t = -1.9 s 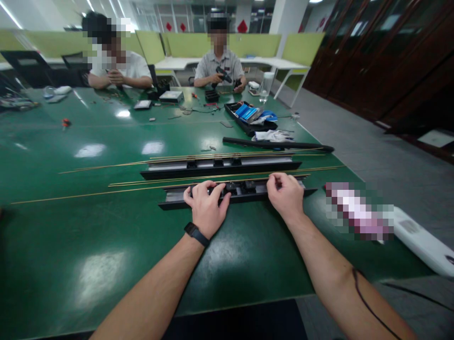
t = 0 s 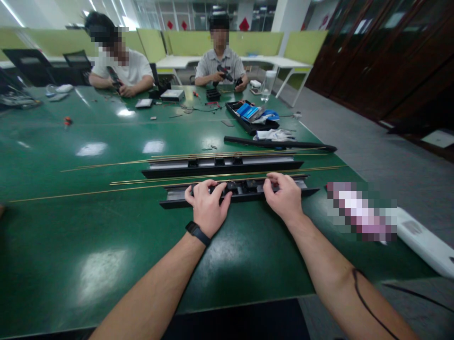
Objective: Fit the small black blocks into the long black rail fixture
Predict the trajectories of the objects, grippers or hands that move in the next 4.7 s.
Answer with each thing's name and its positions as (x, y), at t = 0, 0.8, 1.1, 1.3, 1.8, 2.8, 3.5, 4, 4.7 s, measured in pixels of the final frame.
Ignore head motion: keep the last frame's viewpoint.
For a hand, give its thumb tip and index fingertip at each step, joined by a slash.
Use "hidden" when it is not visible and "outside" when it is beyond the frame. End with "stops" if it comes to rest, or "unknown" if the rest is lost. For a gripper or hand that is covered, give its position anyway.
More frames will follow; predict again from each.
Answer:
right hand: (268, 180)/(266, 176) (271, 178)/(269, 177) (268, 179)/(267, 176) (270, 178)/(268, 175) (272, 177)/(270, 177) (276, 177)/(274, 178) (270, 179)/(268, 177) (272, 178)/(269, 178) (280, 175)/(277, 177)

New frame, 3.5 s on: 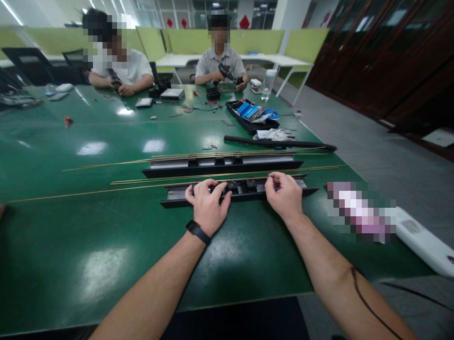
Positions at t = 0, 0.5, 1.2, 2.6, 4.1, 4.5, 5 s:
right hand: (270, 178)/(268, 177) (272, 177)/(269, 177) (280, 175)/(277, 176) (279, 175)/(276, 176) (272, 177)/(269, 177) stops

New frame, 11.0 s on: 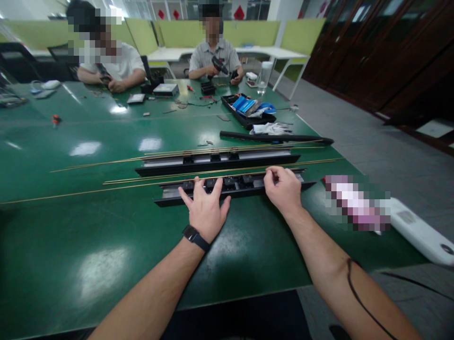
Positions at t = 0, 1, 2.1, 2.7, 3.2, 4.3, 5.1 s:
left hand: (227, 196)/(221, 178) (226, 193)/(221, 179) (233, 185)/(228, 172) stops
right hand: (269, 172)/(265, 172) (272, 171)/(268, 172) (271, 171)/(266, 172) (276, 170)/(273, 171) (280, 169)/(276, 171) (269, 172)/(265, 172) (279, 169)/(276, 171)

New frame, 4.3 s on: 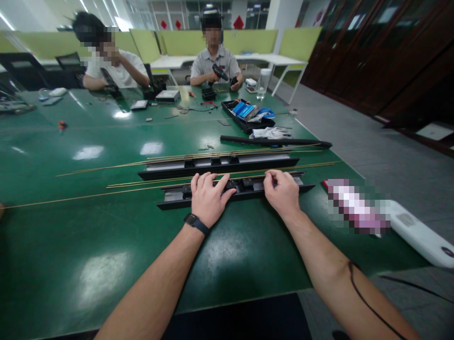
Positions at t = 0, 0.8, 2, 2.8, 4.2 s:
right hand: (269, 175)/(265, 175) (279, 172)/(276, 174) (245, 186)/(251, 179) (245, 186)/(253, 186) (269, 173)/(268, 175)

